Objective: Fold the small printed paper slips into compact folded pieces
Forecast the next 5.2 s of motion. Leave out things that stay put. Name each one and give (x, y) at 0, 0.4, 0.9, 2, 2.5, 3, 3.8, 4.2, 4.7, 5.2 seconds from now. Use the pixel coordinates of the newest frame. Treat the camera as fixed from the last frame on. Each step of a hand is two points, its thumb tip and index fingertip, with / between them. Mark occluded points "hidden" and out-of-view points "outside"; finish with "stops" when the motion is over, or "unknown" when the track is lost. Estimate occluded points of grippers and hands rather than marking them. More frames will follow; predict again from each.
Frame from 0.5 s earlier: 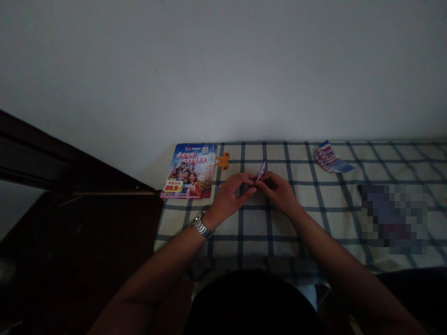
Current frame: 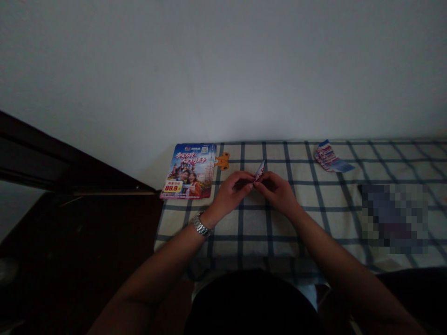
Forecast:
left hand: (253, 185)/(254, 181) (251, 187)/(254, 182) (246, 184)/(246, 186) (250, 189)/(251, 181) (247, 187)/(249, 180) (248, 186)/(248, 178) (251, 188)/(248, 173) (247, 187)/(249, 174) (248, 186)/(248, 172) (240, 176)/(238, 174)
right hand: (256, 186)/(258, 184) (255, 187)/(259, 184) (254, 187)/(258, 183) (254, 187)/(260, 181) (253, 189)/(258, 181) (255, 186)/(261, 180) (258, 186)/(264, 179) (264, 180)/(271, 170) (267, 177)/(271, 173) (269, 175)/(272, 172)

